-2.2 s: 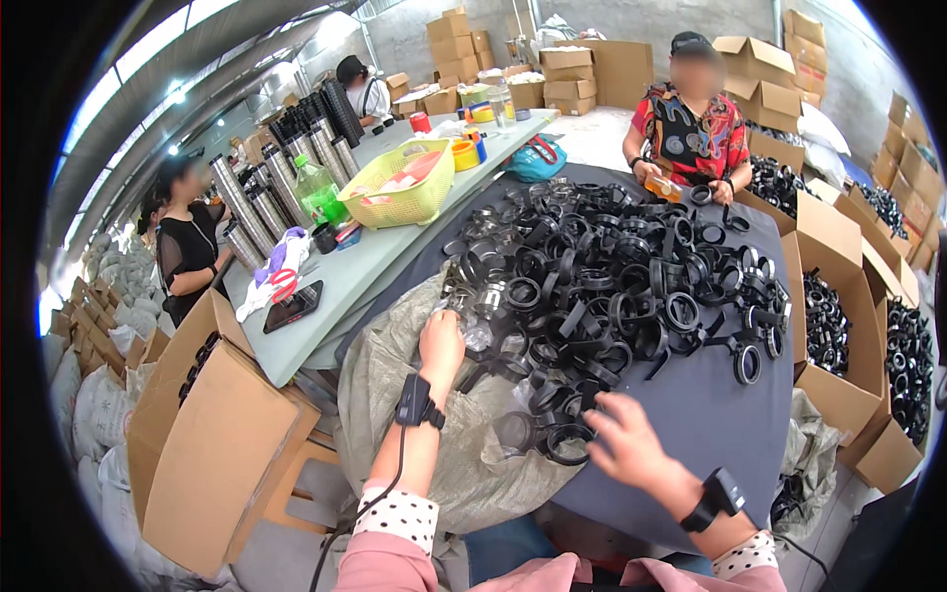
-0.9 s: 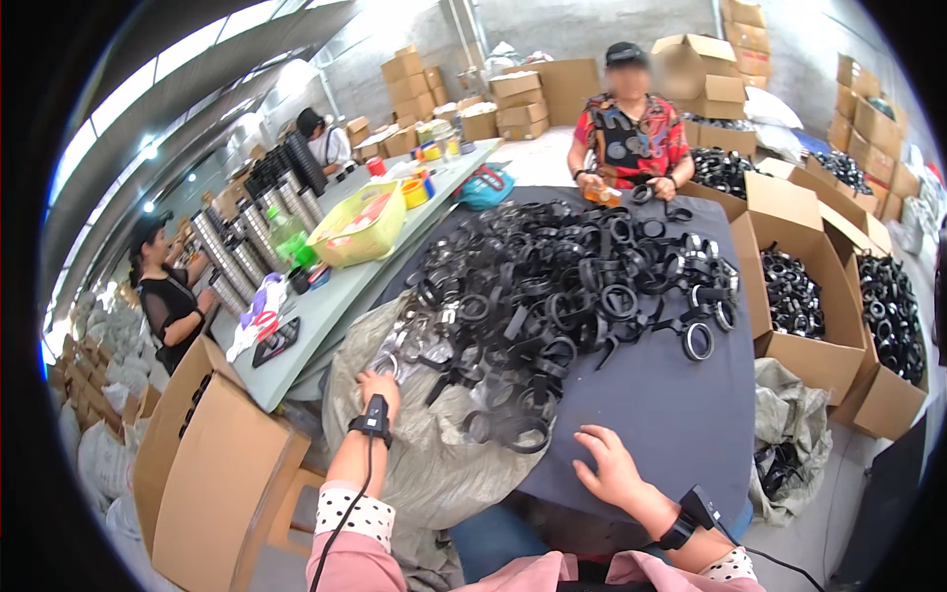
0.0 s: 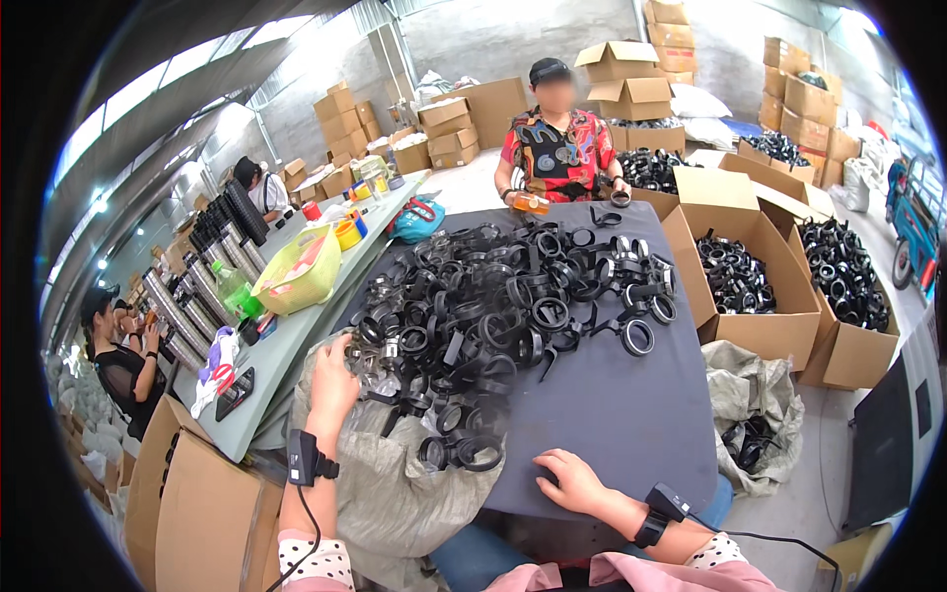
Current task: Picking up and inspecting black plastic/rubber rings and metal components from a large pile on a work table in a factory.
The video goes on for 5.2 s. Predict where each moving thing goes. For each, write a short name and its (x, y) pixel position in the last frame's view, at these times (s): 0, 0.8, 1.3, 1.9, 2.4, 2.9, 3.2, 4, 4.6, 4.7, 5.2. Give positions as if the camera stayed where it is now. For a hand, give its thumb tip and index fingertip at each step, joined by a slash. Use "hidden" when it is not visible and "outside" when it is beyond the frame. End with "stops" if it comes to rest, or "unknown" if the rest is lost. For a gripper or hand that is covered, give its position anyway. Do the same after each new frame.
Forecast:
silver metal ring: hidden (572, 445) (640, 428) (627, 434) (633, 430) (634, 429) (631, 430) (652, 432) (638, 456) (617, 458) (606, 463)
silver metal ring: hidden (566, 442) (581, 430) stops
black plastic ring with handle: hidden hidden hidden (498, 332) (495, 327) (541, 370) (562, 399) (614, 461) (611, 465) (606, 464) (600, 465)
left hand: (347, 374)/(352, 341) (583, 455)/(581, 415) (602, 452)/(583, 410) (540, 363)/(524, 346) (487, 339)/(490, 335) (515, 380)/(528, 362) (529, 390)/(553, 379) (615, 469)/(610, 439) (589, 485)/(580, 468) stops
right hand: (540, 482)/(537, 459) (554, 470)/(571, 424) (620, 441)/(653, 397) (609, 457)/(642, 409) (615, 452)/(649, 406) (613, 456)/(651, 404) (608, 461)/(653, 397) (647, 452)/(667, 415) (632, 473)/(636, 435) (616, 477)/(620, 437) (601, 483)/(607, 441)

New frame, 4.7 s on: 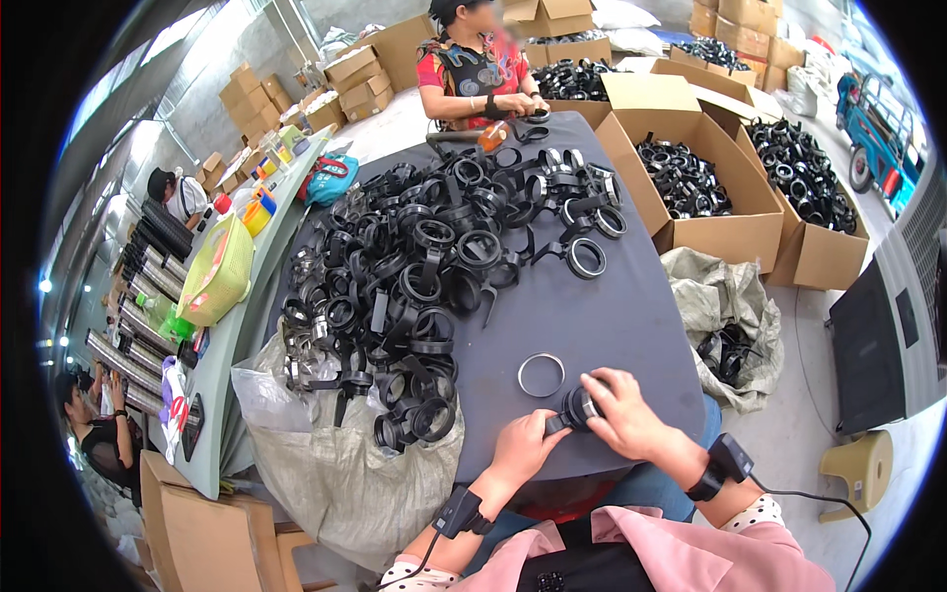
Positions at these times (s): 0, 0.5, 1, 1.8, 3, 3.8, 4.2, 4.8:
silver metal ring: (589, 403) (578, 410) (581, 406) (607, 288) stops
silver metal ring: (542, 376) (542, 376) (542, 376) (536, 380) (558, 352) (550, 377) (588, 341) (611, 364)
black plastic ring with handle: (579, 408) (572, 413) (572, 409) (604, 289) stops
black plastic ring with handle: hidden hidden hidden hidden (504, 355) (537, 368) (534, 373) (566, 403)
left hand: (567, 431)/(552, 415) (571, 435)/(556, 420) (568, 439)/(551, 408) (546, 444)/(539, 427) (499, 353)/(486, 362) (558, 396)/(556, 394) (540, 405)/(533, 403) (549, 422)/(534, 411)
right hand: (592, 422)/(588, 377) (577, 430)/(574, 383) (583, 426)/(584, 373) (538, 403)/(537, 350) (542, 372)/(550, 331) (547, 394)/(548, 351) (575, 365)/(601, 312) (618, 388)/(621, 333)

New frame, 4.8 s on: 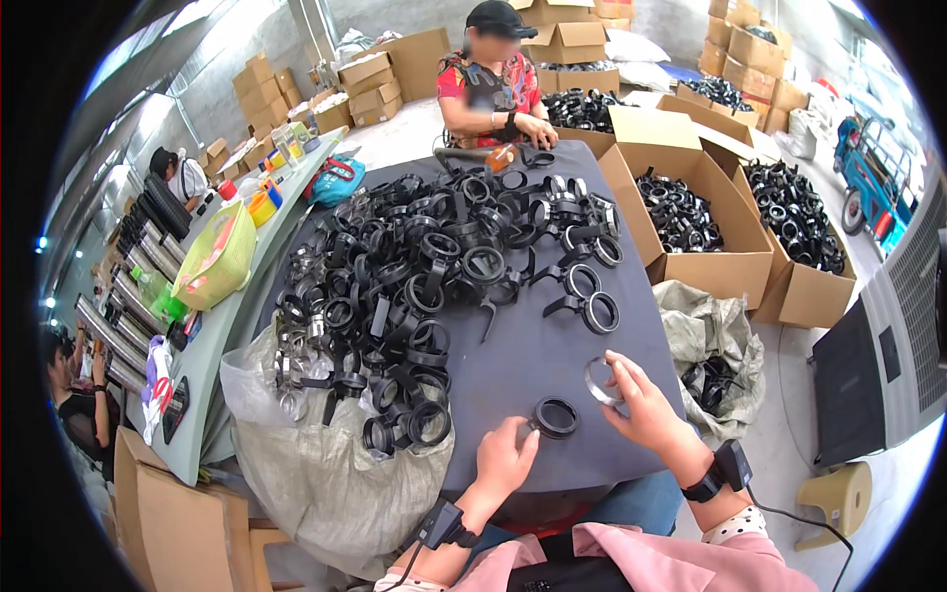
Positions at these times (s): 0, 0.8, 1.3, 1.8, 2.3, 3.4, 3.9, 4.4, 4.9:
silver metal ring: (604, 380) (626, 409) (596, 408) (599, 403) (600, 397) (603, 400) (599, 375) (576, 390) (551, 424)
right hand: (607, 405)/(615, 352) (614, 424)/(619, 363) (585, 422)/(590, 379) (584, 419)/(598, 371) (583, 417)/(601, 370) (583, 418)/(601, 371) (586, 397)/(601, 346) (574, 393)/(569, 356) (549, 443)/(546, 399)

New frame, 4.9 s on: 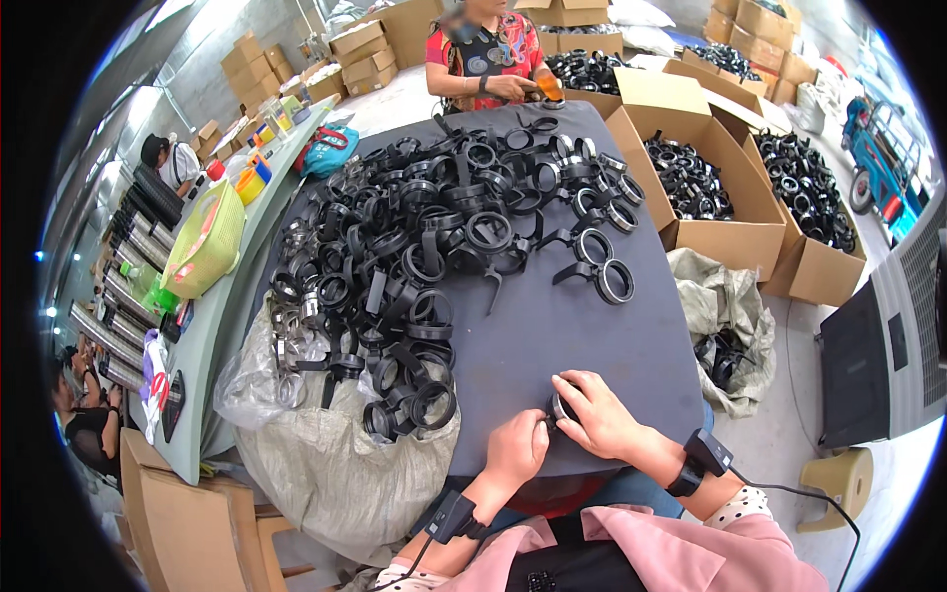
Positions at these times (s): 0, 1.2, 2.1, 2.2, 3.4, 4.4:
silver metal ring: (562, 406) (558, 412) (610, 303) stops
black plastic ring with handle: (558, 410) (554, 414) (606, 304) stops
black plastic ring with handle: hidden hidden (479, 412) (479, 412) (580, 363) (569, 370)
left hand: (543, 424)/(541, 415) (542, 426)/(536, 411) (488, 434)/(468, 417) (487, 434)/(466, 414) (300, 349)/(297, 351) (291, 336)/(283, 336)
right hand: (560, 425)/(557, 378) (559, 431)/(555, 380) (501, 429)/(480, 404) (503, 426)/(486, 402) (594, 364)/(593, 339) (572, 403)/(576, 364)

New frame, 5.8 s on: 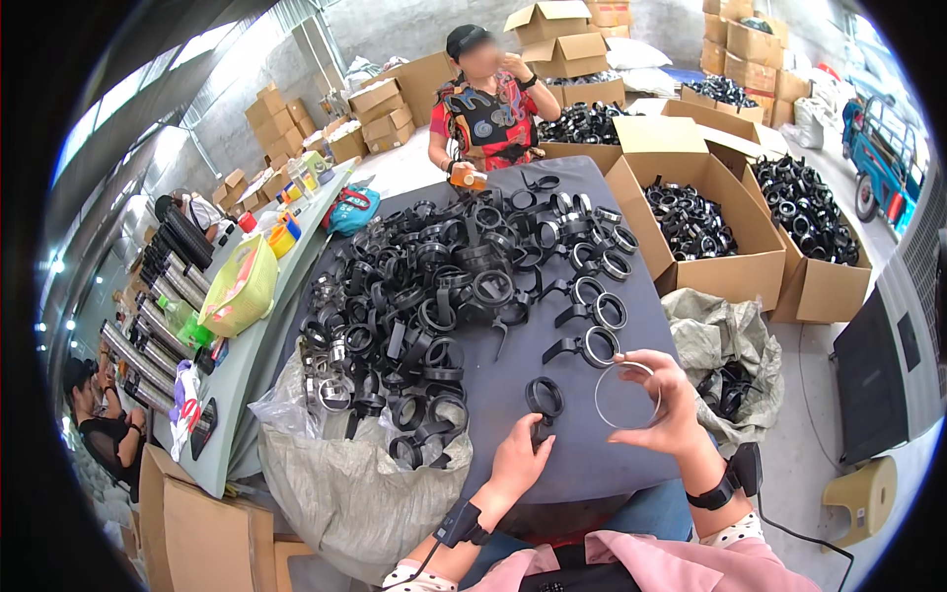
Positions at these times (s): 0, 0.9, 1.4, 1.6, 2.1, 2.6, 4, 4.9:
black plastic ring with handle: (545, 397) (568, 425) (570, 428) (573, 432) (573, 435) (560, 440) (574, 370) (574, 370)
silver metal ring: (627, 395) (625, 407) (623, 404) (629, 435) (600, 434) (566, 436) (576, 368) (576, 368)
black plastic ring with handle: hidden hidden hidden hidden hidden hidden (466, 405) (562, 355)
silver metal ring: hidden hidden hidden hidden hidden hidden (325, 391) (476, 386)
left hand: (552, 439)/(534, 417) (560, 449)/(543, 424) (561, 450)/(544, 425) (563, 450)/(547, 428) (545, 442)/(548, 440) (544, 442)/(548, 443) (336, 400)/(326, 396) (482, 410)/(484, 402)
right hand: (610, 443)/(644, 384) (603, 429)/(642, 403) (609, 443)/(635, 366) (629, 462)/(628, 404) (598, 450)/(603, 404) (567, 459)/(561, 415) (475, 425)/(469, 410) (581, 366)/(549, 358)

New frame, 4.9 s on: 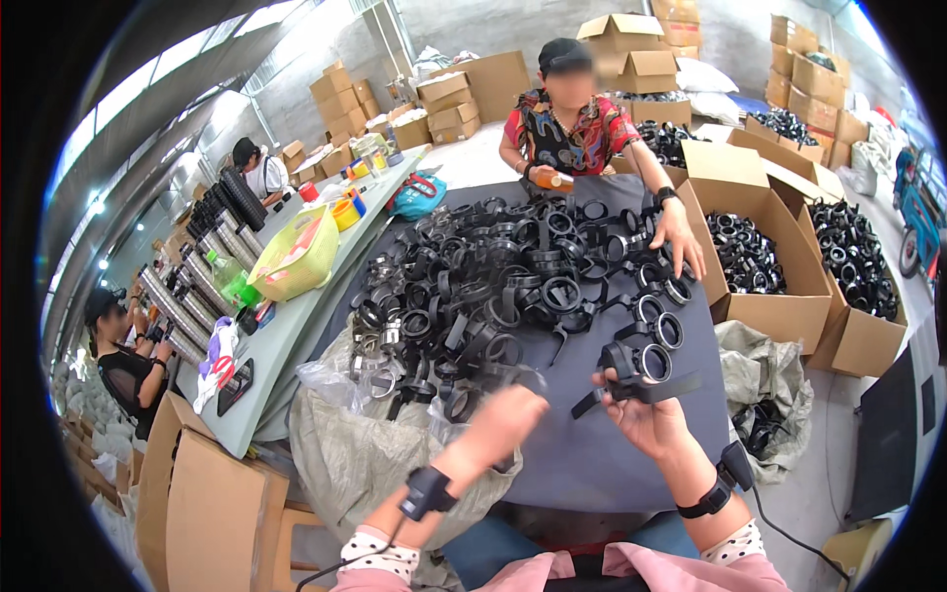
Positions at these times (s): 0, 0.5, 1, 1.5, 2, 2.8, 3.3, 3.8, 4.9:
black plastic ring with handle: (626, 385) (626, 385) (626, 385) (626, 385) (626, 385) (626, 385) (626, 385) (626, 385) (622, 340)
silver metal ring: (629, 383) (629, 383) (629, 383) (629, 383) (629, 383) (629, 383) (629, 383) (629, 383) (625, 339)
black plastic ring with handle: (621, 369) (643, 392) (575, 403) (506, 439) (619, 452) (615, 452) (606, 453) (604, 461) hidden
silver metal ring: (528, 388) (551, 418) (544, 418) (556, 422) (650, 442) (641, 441) (613, 450) (609, 457) hidden
left hand: (531, 412)/(536, 404) (594, 450)/(592, 438) (591, 450)/(589, 437) (517, 473)/(509, 465) (604, 471)/(595, 453) (600, 469)/(586, 452) (601, 471)/(588, 454) (601, 479)/(589, 461) (521, 466)/(497, 453)
right hand: (638, 382)/(608, 371) (673, 405)/(628, 386) (595, 423)/(590, 401) (559, 445)/(564, 390) (666, 467)/(645, 429) (644, 457)/(639, 414) (610, 469)/(612, 425) (604, 477)/(604, 432) (620, 370)/(625, 336)

